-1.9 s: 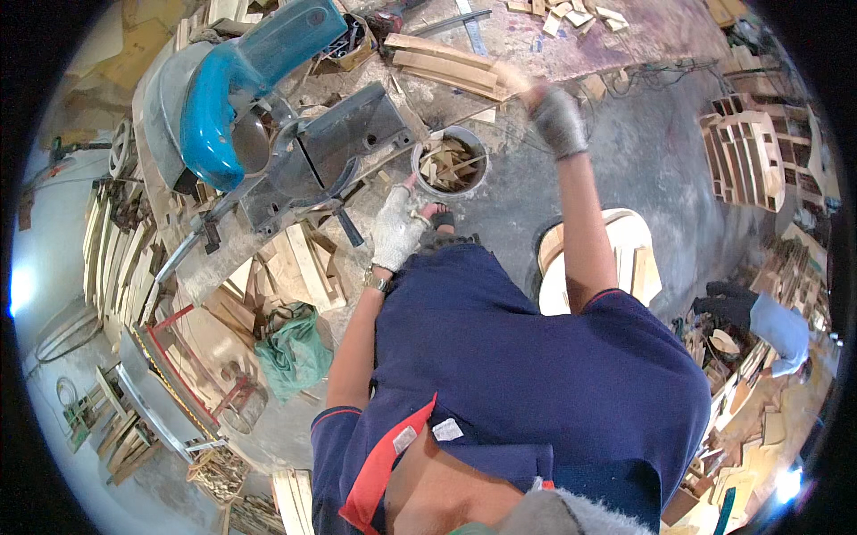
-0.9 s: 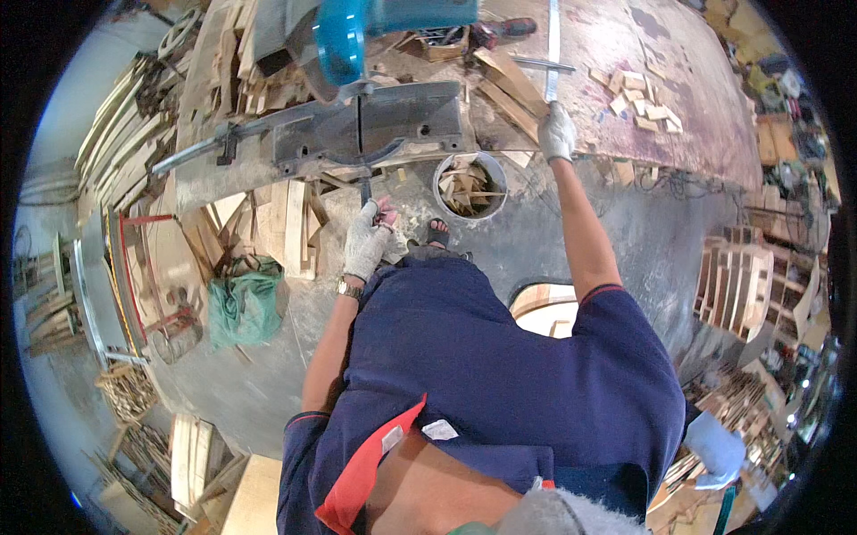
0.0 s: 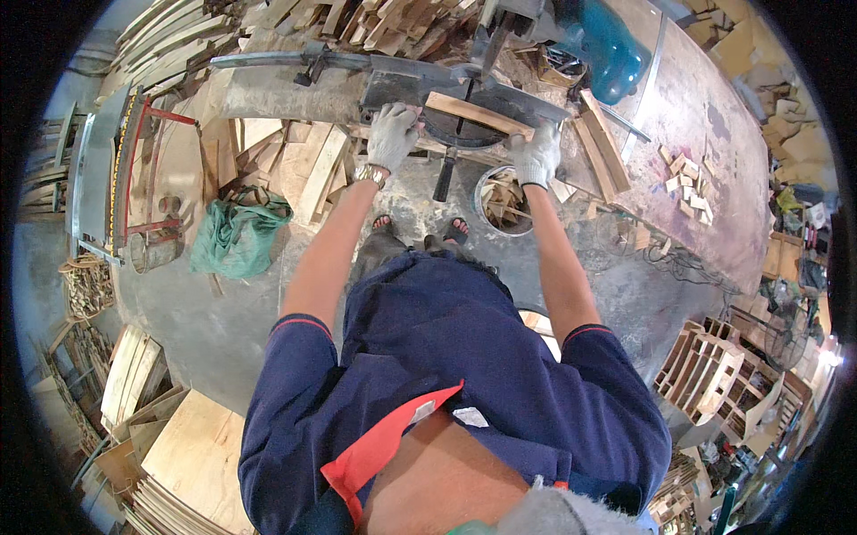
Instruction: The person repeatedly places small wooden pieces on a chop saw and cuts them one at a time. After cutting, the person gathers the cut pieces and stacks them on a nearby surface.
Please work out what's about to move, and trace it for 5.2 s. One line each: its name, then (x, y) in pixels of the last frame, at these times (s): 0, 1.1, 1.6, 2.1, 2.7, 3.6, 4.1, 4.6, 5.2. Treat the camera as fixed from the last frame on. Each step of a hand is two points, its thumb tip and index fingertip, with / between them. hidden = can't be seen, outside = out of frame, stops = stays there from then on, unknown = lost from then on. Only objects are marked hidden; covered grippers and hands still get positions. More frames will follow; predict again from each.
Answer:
chop saw head with blue handle: (589, 40) (589, 40) (589, 40) (589, 40) (532, 104) (548, 67) (579, 37) stops
wooden strip: (479, 115) (477, 99) (479, 98) (479, 98) (464, 101) (498, 106) (499, 106) (499, 106) (457, 96)
short wooden block: hidden hidden hidden hidden hidden (451, 99) (463, 178) (688, 182) hidden
left hand: (421, 126)/(417, 113) (435, 96)/(427, 95) (439, 100)/(430, 96) (445, 100)/(435, 95) (444, 105)/(439, 101) (432, 104)/(428, 98) (446, 188)/(443, 176) (463, 124)/(455, 106) (431, 107)/(422, 92)
right hand: (517, 131)/(538, 123) (530, 121)/(532, 122) (529, 121)/(532, 122) (683, 91)/(667, 79) (524, 191)/(549, 171) (579, 108)/(583, 97) (482, 179)/(479, 182) (624, 164)/(621, 158) (473, 127)/(489, 110)

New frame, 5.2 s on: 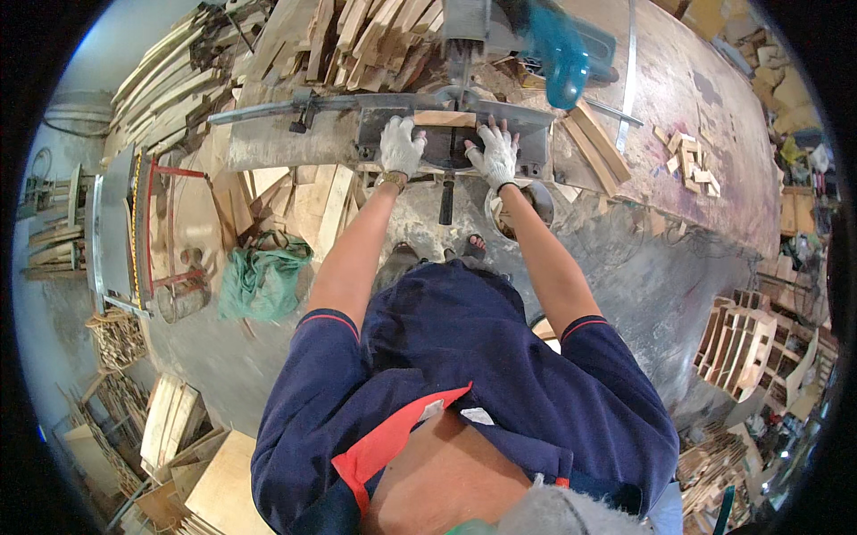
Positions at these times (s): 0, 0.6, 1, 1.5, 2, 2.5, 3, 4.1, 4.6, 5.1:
chop saw head with blue handle: (542, 43) (542, 43) (542, 43) (542, 43) (512, 105) (518, 120) (503, 91) (528, 43) stops
wooden strip: (445, 119) (444, 117) (444, 116) (446, 116) (440, 115) (440, 117) (438, 118) (420, 227) (641, 189) hidden
left hand: (423, 133)/(413, 121) (421, 128)/(423, 124) (427, 126)/(422, 124) (430, 126)/(425, 123) (432, 131)/(429, 124) (429, 133)/(429, 125) (428, 129)/(425, 123) (406, 243)/(393, 228) (513, 238)/(514, 207) (476, 232)/(472, 207)
right hand: (467, 146)/(480, 126) (474, 150)/(481, 126) (477, 150)/(484, 125) (655, 36)/(635, 20) (529, 186)/(553, 160) (512, 209)/(542, 184) (525, 148)/(542, 129) (516, 202)/(523, 204) (641, 197)/(633, 196) (586, 174)/(596, 164)

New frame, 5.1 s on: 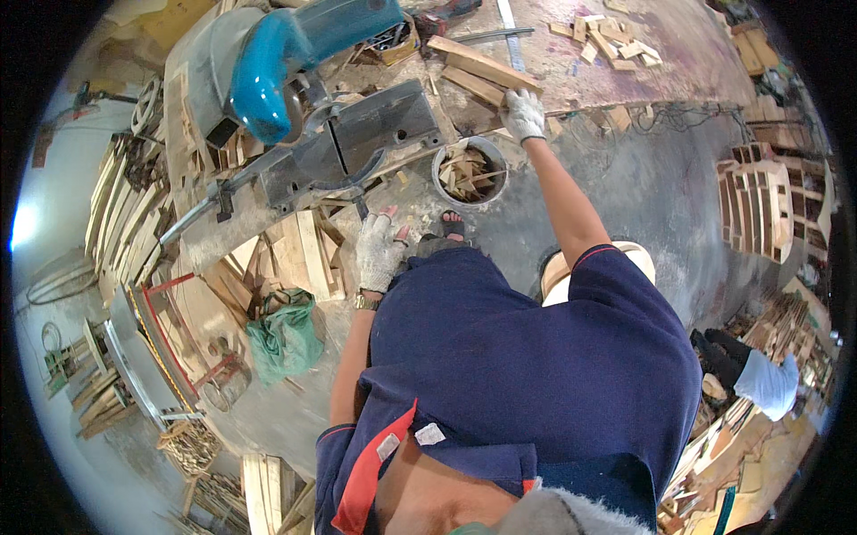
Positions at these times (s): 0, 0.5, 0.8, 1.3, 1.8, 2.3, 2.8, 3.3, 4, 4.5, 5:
chop saw head with blue handle: (268, 70) (268, 70) (268, 70) (268, 70) (268, 70) (268, 70) (268, 70) (268, 70) (343, 113) (383, 110) (311, 112)
wooden strip: (475, 86) (406, 130) (348, 147) (362, 136) (347, 130) (352, 127) (353, 128) (347, 129) (335, 137) (334, 137) (345, 131)
left hand: (406, 228)/(391, 207) (387, 234)/(373, 215) (377, 234)/(364, 218) (327, 193)/(314, 183) (321, 155)/(316, 156) (324, 151)/(319, 153) (328, 150)/(316, 151) (332, 146)/(321, 146) (335, 144)/(326, 140) (333, 147)/(326, 142) (327, 157)/(318, 153)
right hand: (503, 110)/(508, 95) (456, 137)/(450, 116) (396, 137)/(386, 108) (418, 125)/(429, 116) (408, 113)/(420, 107) (414, 111)/(425, 104) (412, 113)/(424, 102) (449, 10)/(439, 15) (410, 178)/(420, 154) (436, 184)/(441, 166) (373, 122)/(386, 103)

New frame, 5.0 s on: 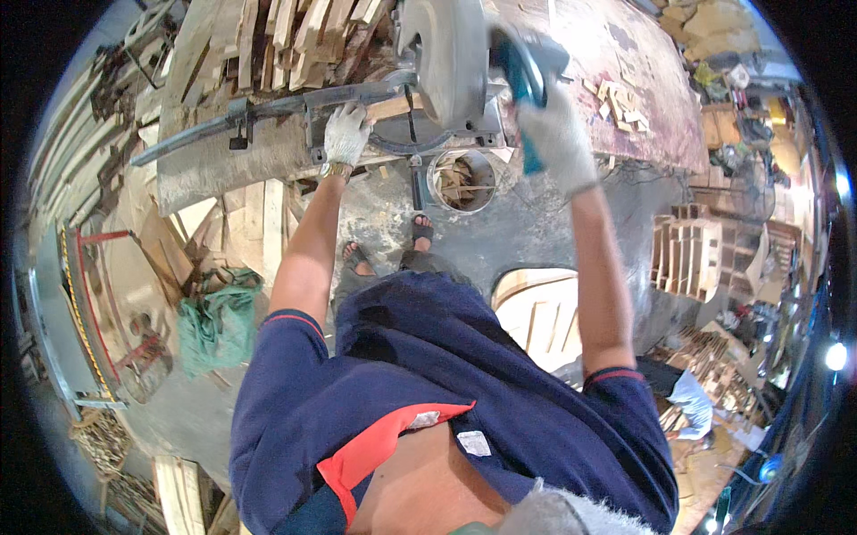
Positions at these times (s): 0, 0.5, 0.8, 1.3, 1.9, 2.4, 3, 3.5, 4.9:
chop saw head with blue handle: (485, 70) (515, 19) (515, 19) (515, 19) (515, 19) (515, 19) (515, 19) (515, 19) (476, 92)
wooden strip: (418, 102) (443, 100) (443, 100) (440, 100) (395, 107) stops
short wooden block: (386, 108) (430, 174) (537, 136) hidden hidden hidden hidden hidden hidden
left hand: (373, 121)/(364, 114) (416, 189)/(403, 181) (428, 173)/(416, 162) (409, 124)/(394, 113) (365, 121)/(361, 118) (369, 119)/(364, 117) (369, 117)/(366, 115) stops
right hand: (518, 106)/(524, 96) (452, 156)/(447, 165) (551, 138)/(545, 138) (463, 112)/(467, 107) (421, 116)/(425, 109) (426, 117)/(430, 109) (431, 117)/(433, 105) (611, 80)/(606, 67) (483, 174)/(505, 145)

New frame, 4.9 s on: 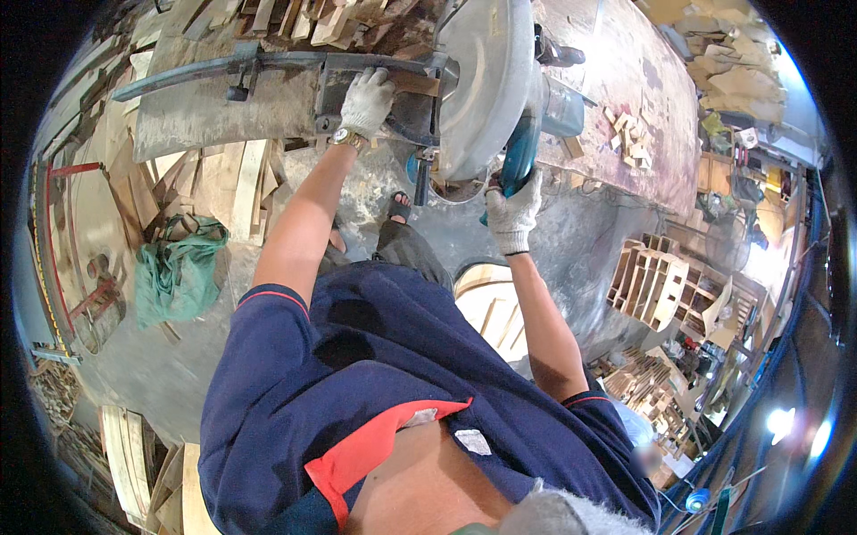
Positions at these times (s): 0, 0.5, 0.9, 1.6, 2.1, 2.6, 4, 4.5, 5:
chop saw head with blue handle: (512, 100) (509, 98) (612, 83) (619, 86) stops
wooden strip: (415, 84) (407, 79) (376, 116) (360, 224) (469, 198) (633, 146) hidden hidden hidden
wooden strip: (559, 113) (559, 113) (559, 113) (559, 113) (559, 113) (559, 113) (544, 95) (508, 119) (447, 108)
small wooden offcut: hidden hidden (503, 123) (420, 99) hidden hidden hidden hidden hidden
left hand: (390, 93)/(389, 88) (385, 92)/(384, 82) (366, 134)/(356, 118) (328, 227)/(308, 215) (472, 207)/(469, 181) (457, 204)/(449, 178) (426, 207)/(418, 187) (405, 182)/(387, 164) (371, 114)/(366, 102)
right hand: (494, 184)/(523, 160) (490, 181)/(521, 150) (617, 60)/(596, 56) (432, 115)/(439, 93) (496, 197)/(476, 205) (577, 134)/(592, 130) (552, 125)/(555, 120) (531, 145)/(538, 140) (494, 117)/(505, 108)

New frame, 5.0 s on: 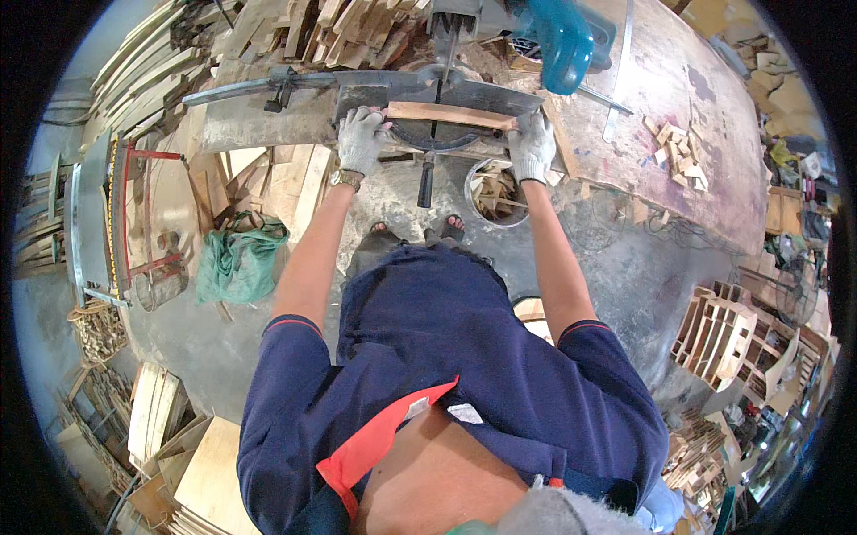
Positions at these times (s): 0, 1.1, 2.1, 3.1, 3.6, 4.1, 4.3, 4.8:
chop saw head with blue handle: (542, 37) (542, 37) (542, 37) (499, 99) (484, 89) (527, 13) (519, 15) (519, 15)
wooden strip: (451, 115) (459, 101) (456, 100) (428, 98) (427, 95) (479, 103) stops
short wooden block: hidden hidden hidden hidden hidden (416, 132) (454, 174) hidden
left hand: (390, 126)/(385, 115) (401, 107)/(402, 99) (411, 104)/(404, 100) (411, 113)/(407, 103) (409, 106)/(404, 99) (398, 145)/(393, 134) (428, 183)/(427, 167) (439, 124)/(433, 103)
right hand: (512, 126)/(524, 117) (523, 121)/(524, 119) (638, 88)/(623, 80) (497, 188)/(524, 167) (486, 177)/(514, 157) (539, 66)/(543, 64) (475, 166)/(474, 168) (548, 122)/(547, 121)

